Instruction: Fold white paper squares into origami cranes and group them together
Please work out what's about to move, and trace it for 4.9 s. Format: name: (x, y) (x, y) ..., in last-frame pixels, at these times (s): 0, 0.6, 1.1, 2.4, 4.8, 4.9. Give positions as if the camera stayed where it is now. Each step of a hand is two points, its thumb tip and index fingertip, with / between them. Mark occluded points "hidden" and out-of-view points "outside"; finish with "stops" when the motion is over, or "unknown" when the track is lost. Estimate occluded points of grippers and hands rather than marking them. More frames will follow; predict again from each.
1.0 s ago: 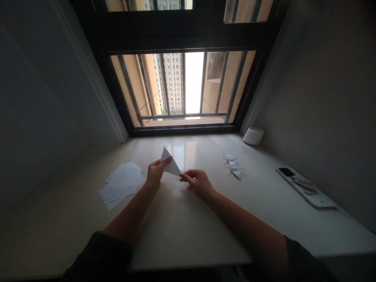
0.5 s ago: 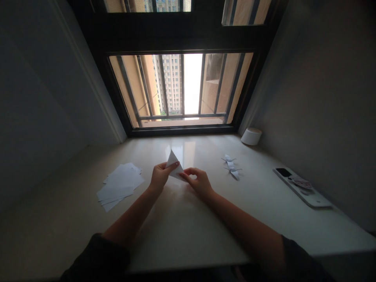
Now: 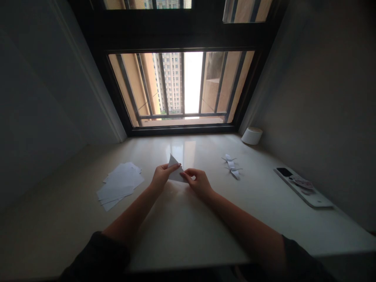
left hand: (180, 166)/(180, 167) (174, 160)/(174, 161) (170, 158)/(170, 158) (175, 164)/(173, 162) stops

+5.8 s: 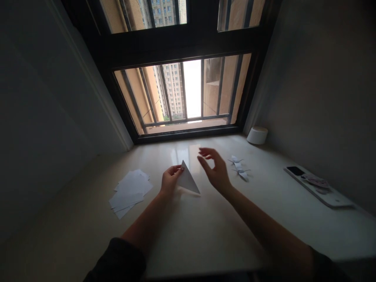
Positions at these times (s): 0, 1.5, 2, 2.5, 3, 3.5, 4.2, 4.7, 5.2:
white paper square: (187, 179) (192, 169) (191, 168) (191, 164) (189, 163) (190, 163) (189, 168) (189, 173) (189, 174)
left hand: (184, 169)/(183, 167) (184, 170)/(185, 172) (183, 169)/(182, 172) (180, 166)/(180, 166) (184, 168)/(182, 166) (184, 167)/(181, 171) (186, 169)/(176, 158) (189, 171)/(188, 165) (189, 172)/(188, 166)
right hand: (199, 163)/(199, 155) (201, 165)/(200, 163) (203, 166)/(200, 164) (198, 170)/(197, 165) (200, 167)/(198, 166) (201, 164)/(200, 168) (198, 167)/(201, 161) (194, 171)/(194, 165) (194, 171)/(193, 166)

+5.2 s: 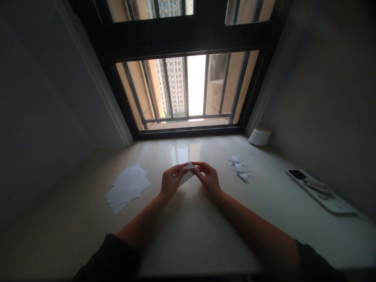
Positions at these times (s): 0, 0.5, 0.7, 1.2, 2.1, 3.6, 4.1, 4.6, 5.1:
white paper square: (188, 172) (189, 172) (190, 171) (191, 168) (187, 169) (189, 164) (189, 165) (181, 162) (189, 162)
left hand: (188, 170)/(187, 164) (187, 170)/(187, 164) (188, 170)/(187, 165) (186, 168)/(185, 164) (184, 166)/(180, 164) (190, 170)/(191, 171) (190, 170)/(191, 170) (176, 161)/(177, 161) (186, 167)/(186, 165)
right hand: (193, 169)/(192, 164) (196, 166)/(196, 161) (197, 165)/(197, 160) (191, 170)/(193, 176) (191, 170)/(191, 175) (194, 168)/(193, 172) (204, 161)/(203, 165) (192, 171)/(194, 175) (192, 172)/(191, 175)

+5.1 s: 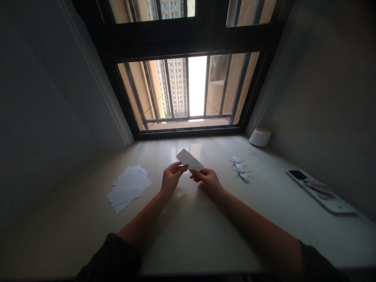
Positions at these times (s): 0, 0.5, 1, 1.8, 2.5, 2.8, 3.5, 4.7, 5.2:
white paper square: (190, 161) (189, 164) (185, 169) (188, 163) (186, 168) (189, 167) (190, 167) stops
left hand: (187, 167)/(186, 164) (185, 166)/(186, 168) (170, 157)/(171, 160) (183, 165)/(183, 168) (184, 167)/(182, 163) (188, 169)/(186, 163) (184, 169)/(187, 170) (179, 162)/(178, 157) (186, 168)/(179, 158)
right hand: (192, 172)/(192, 175) (189, 174)/(188, 178) (187, 179)/(187, 182) (189, 174)/(189, 177) (192, 171)/(191, 173) (192, 171)/(195, 175) (199, 164)/(200, 166) (200, 164)/(200, 169) (200, 164)/(203, 161)

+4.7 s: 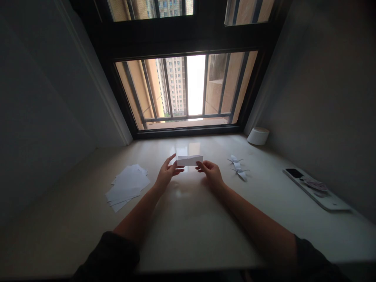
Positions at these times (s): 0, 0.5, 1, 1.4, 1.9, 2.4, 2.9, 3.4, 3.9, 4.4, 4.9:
white paper square: (189, 161) (189, 163) (188, 170) (188, 171) (188, 172) (189, 172) (190, 170) (187, 167) (192, 161) (190, 163) (188, 161)
left hand: (178, 161)/(176, 156) (185, 166)/(178, 157) (187, 168)/(185, 160) (187, 169)/(186, 163) (187, 168)/(186, 163) (186, 169)/(186, 163) (185, 168)/(184, 162) (182, 165)/(180, 160) (189, 168)/(186, 162) (191, 171)/(192, 172) (188, 168)/(187, 168)
right hand: (199, 163)/(198, 168) (198, 163)/(202, 160) (193, 168)/(194, 163) (194, 167)/(194, 163) (194, 167)/(194, 163) (195, 166)/(196, 159) (189, 170)/(189, 174) (189, 170)/(189, 174) (195, 166)/(197, 173) (194, 167)/(195, 172) (199, 161)/(201, 169)

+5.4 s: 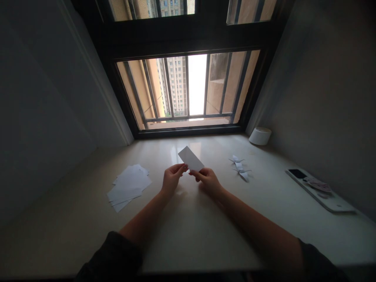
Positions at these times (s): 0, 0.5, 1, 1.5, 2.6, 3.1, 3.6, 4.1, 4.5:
white paper square: (192, 160) (189, 163) (187, 165) (186, 167) (182, 162) (183, 163) (187, 165) (196, 168) (192, 169)
left hand: (186, 166)/(187, 166) (182, 164)/(183, 164) (175, 160)/(176, 163) (173, 162)/(175, 166) (168, 159)/(170, 163) (171, 160)/(172, 163) (176, 162)/(176, 168) (186, 167)/(187, 171) (182, 165)/(184, 168)
right hand: (191, 172)/(190, 175) (189, 175)/(188, 179) (188, 177)/(187, 181) (187, 178)/(187, 182) (195, 169)/(193, 160) (192, 172)/(192, 163) (198, 167)/(198, 167) (206, 160)/(204, 161) (201, 163)/(202, 155)

